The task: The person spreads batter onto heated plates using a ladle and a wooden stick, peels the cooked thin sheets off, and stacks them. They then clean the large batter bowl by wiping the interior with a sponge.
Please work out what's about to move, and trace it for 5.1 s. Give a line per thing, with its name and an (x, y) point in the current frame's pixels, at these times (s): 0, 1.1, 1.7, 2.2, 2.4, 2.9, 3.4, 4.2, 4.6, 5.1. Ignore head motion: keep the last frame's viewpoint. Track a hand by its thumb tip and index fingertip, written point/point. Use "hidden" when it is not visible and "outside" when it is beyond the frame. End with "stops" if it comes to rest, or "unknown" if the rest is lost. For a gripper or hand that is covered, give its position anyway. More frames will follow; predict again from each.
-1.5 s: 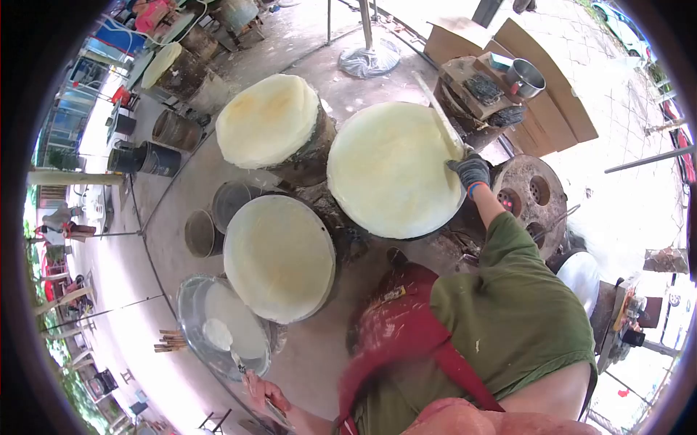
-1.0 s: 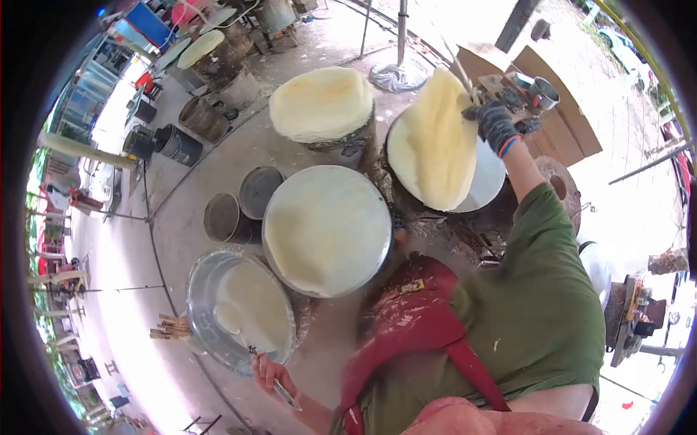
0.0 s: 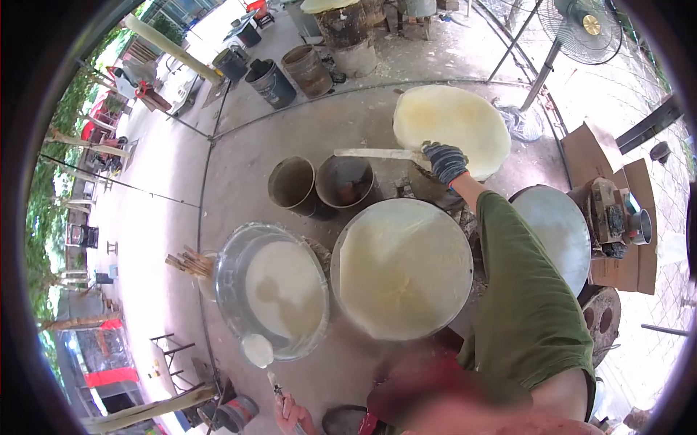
metal ladle: (271, 377) (299, 308) (264, 388) (191, 358) (172, 348) (366, 341) (592, 270) (520, 231) (481, 263) (494, 283)
long flat wooden stick: (383, 154) (338, 346) (313, 402) (339, 385) (345, 380) (483, 334) (598, 287) (575, 259) (572, 248) (584, 251)
left hand: (274, 400)/(285, 395) (291, 324)/(290, 322) (262, 395)/(267, 402) (187, 358)/(197, 361) (183, 360)/(191, 361) (355, 360)/(367, 366) (592, 272)/(587, 281) (510, 266)/(506, 268) (481, 303)/(479, 302) (496, 321)/(493, 321)
right hand: (434, 154)/(429, 146) (345, 398)/(354, 387) outside/(341, 432) (353, 426)/(356, 418) (357, 425)/(362, 415) (469, 392)/(474, 383) (575, 330)/(581, 323) (569, 289)/(562, 288) (571, 286)/(566, 286) (584, 280)/(582, 273)

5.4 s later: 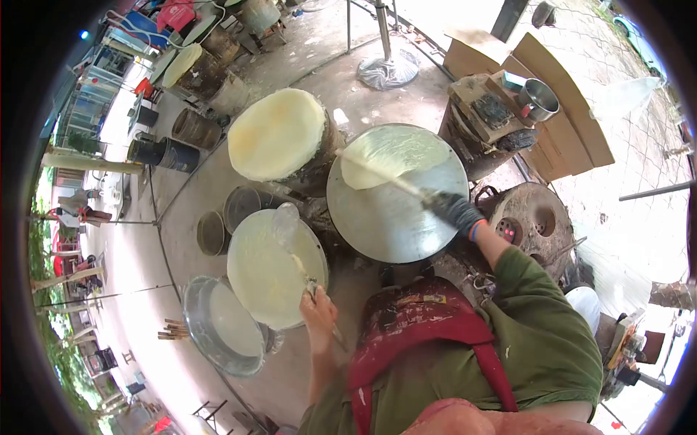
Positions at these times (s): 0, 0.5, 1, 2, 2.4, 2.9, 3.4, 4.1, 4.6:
metal ladle: (298, 261) (307, 271) (308, 237) (278, 259) (268, 288) (308, 304) (333, 295) (348, 292) (404, 191)
long flat wooden stick: (389, 177) (400, 160) (384, 194) (351, 221) (406, 222) (404, 252) (429, 238) (460, 218) (463, 230)
left hand: (320, 288)/(324, 292) (327, 296)/(330, 302) (324, 265)/(323, 270) (295, 298)/(296, 292) (284, 322)/(286, 317) (325, 332)/(328, 330) (348, 325)/(352, 323) (363, 322)/(365, 323) (405, 204)/(404, 209)
right hand: (431, 203)/(425, 193) (438, 183)/(440, 189) (430, 201)/(429, 201) (359, 269)/(358, 264) (392, 270)/(395, 267) (415, 293)/(420, 287) (453, 270)/(454, 266) (465, 260)/(458, 262) (464, 264)/(461, 259)

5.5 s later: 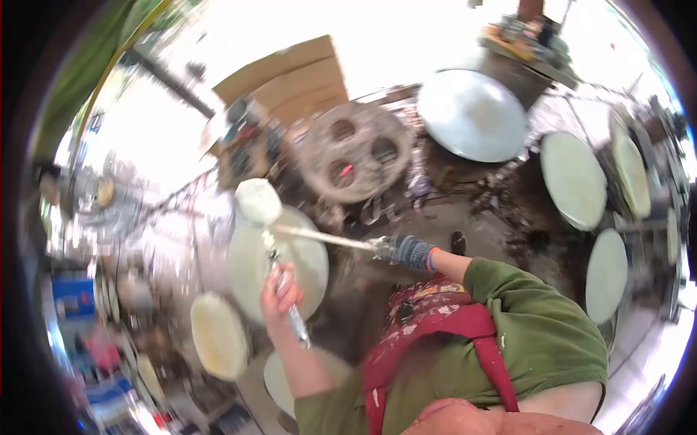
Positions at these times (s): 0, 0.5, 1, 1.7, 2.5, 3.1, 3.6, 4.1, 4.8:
metal ladle: (270, 241) (503, 85) (450, 61) (405, 113) (435, 130) (440, 116) (476, 159) (407, 155) (459, 166)
long flat wooden stick: (329, 238) (528, 115) (498, 101) (485, 105) (489, 110) (485, 93) (517, 119) (481, 139) (490, 160)
left hand: (274, 269)/(288, 266) (501, 91)/(507, 99) (468, 84)/(460, 82) (421, 138)/(418, 144) (454, 150)/(454, 155) (447, 133)/(440, 136) (475, 184)/(467, 186) (418, 186)/(419, 190) (479, 194)/(479, 196)
right hand: (384, 254)/(380, 247) (538, 165)/(539, 156) (508, 142)/(507, 131) (509, 132)/(504, 127) (516, 116)/(513, 122) (517, 107)/(512, 108) (538, 155)/(524, 151) (479, 160)/(477, 170) (512, 176)/(510, 170)

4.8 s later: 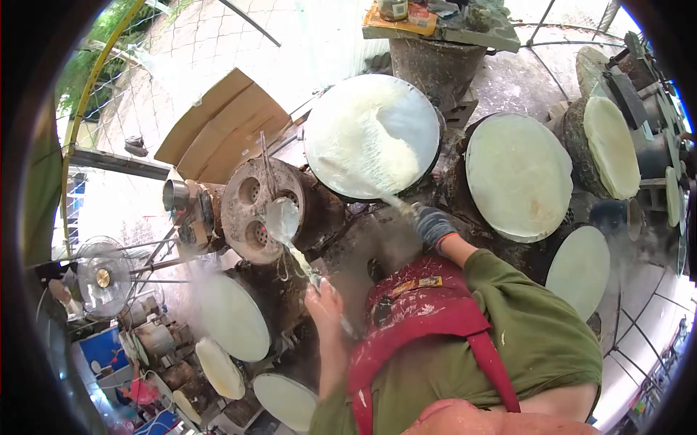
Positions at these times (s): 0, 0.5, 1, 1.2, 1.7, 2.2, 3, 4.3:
metal ladle: (300, 257) (319, 247) (320, 242) (322, 247) (340, 204) (359, 127) (330, 193) (406, 343)
long flat wooden stick: (383, 194) (407, 132) (390, 92) (373, 87) (435, 132) (423, 151) (390, 159) (552, 118)
left hand: (324, 280)/(328, 279) (344, 271)/(351, 272) (347, 269)/(352, 270) (347, 269)/(352, 271) (361, 229)/(367, 232) (365, 139)/(366, 143) (327, 223)/(340, 223) (403, 375)/(417, 367)
right hand: (414, 206)/(413, 197) (438, 167)/(443, 169) (427, 112)/(434, 112) (402, 101)/(408, 96) (453, 159)/(449, 163) (445, 179)/(440, 181) (428, 186)/(427, 190) (564, 162)/(568, 148)

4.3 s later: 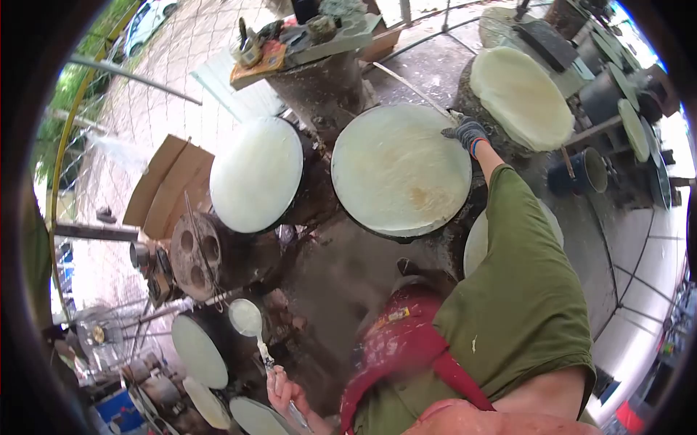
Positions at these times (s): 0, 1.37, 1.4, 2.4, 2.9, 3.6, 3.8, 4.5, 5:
metal ladle: (262, 348) outside outside outside outside outside outside outside outside
long flat wooden stick: (418, 92) outside outside (224, 419) outside outside outside (166, 430) (183, 394)
thin round cooked sheet: (259, 418) (259, 418) (259, 418) hidden hidden outside outside hidden hidden
thin round cooked sheet: (401, 169) outside outside (264, 414) (260, 431) (241, 428) (225, 434) outside (208, 407)
left hand: (267, 377)/(274, 371) outside outside outside outside outside outside outside outside
right hand: (445, 134)/(451, 117) outside outside (229, 412)/(222, 406) outside outside/(218, 433) outside (178, 432)/(175, 429) (201, 398)/(196, 389)

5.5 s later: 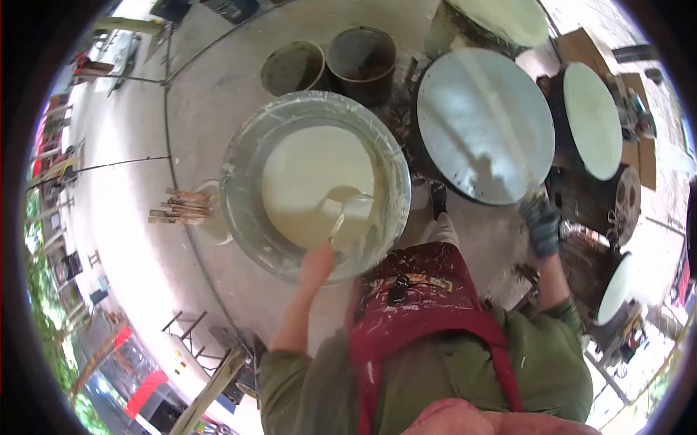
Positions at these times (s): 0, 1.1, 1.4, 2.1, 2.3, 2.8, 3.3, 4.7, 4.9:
metal ladle: (340, 223) (354, 366) (301, 355) (548, 357) (570, 392) (563, 397) (599, 371) (601, 346) (601, 345)
long flat wooden stick: (506, 133) (399, 341) (497, 306) (536, 364) (525, 390) (546, 395) (556, 382) (569, 372) (565, 379)
left hand: (331, 248)/(329, 250) (341, 374)/(355, 380) (292, 356)/(308, 361) (540, 359)/(531, 367) (569, 387)/(563, 397) (561, 396)/(559, 395) (592, 370)/(593, 368) (594, 349)/(593, 347) (594, 347)/(594, 346)
right hand: (525, 200)/(530, 186) (431, 379)/(433, 372) (471, 357)/(473, 349) (499, 383)/(505, 380) (499, 397)/(501, 394) (537, 394)/(532, 393) (550, 380)/(547, 380) (553, 385)/(550, 383) (550, 389)/(549, 386)

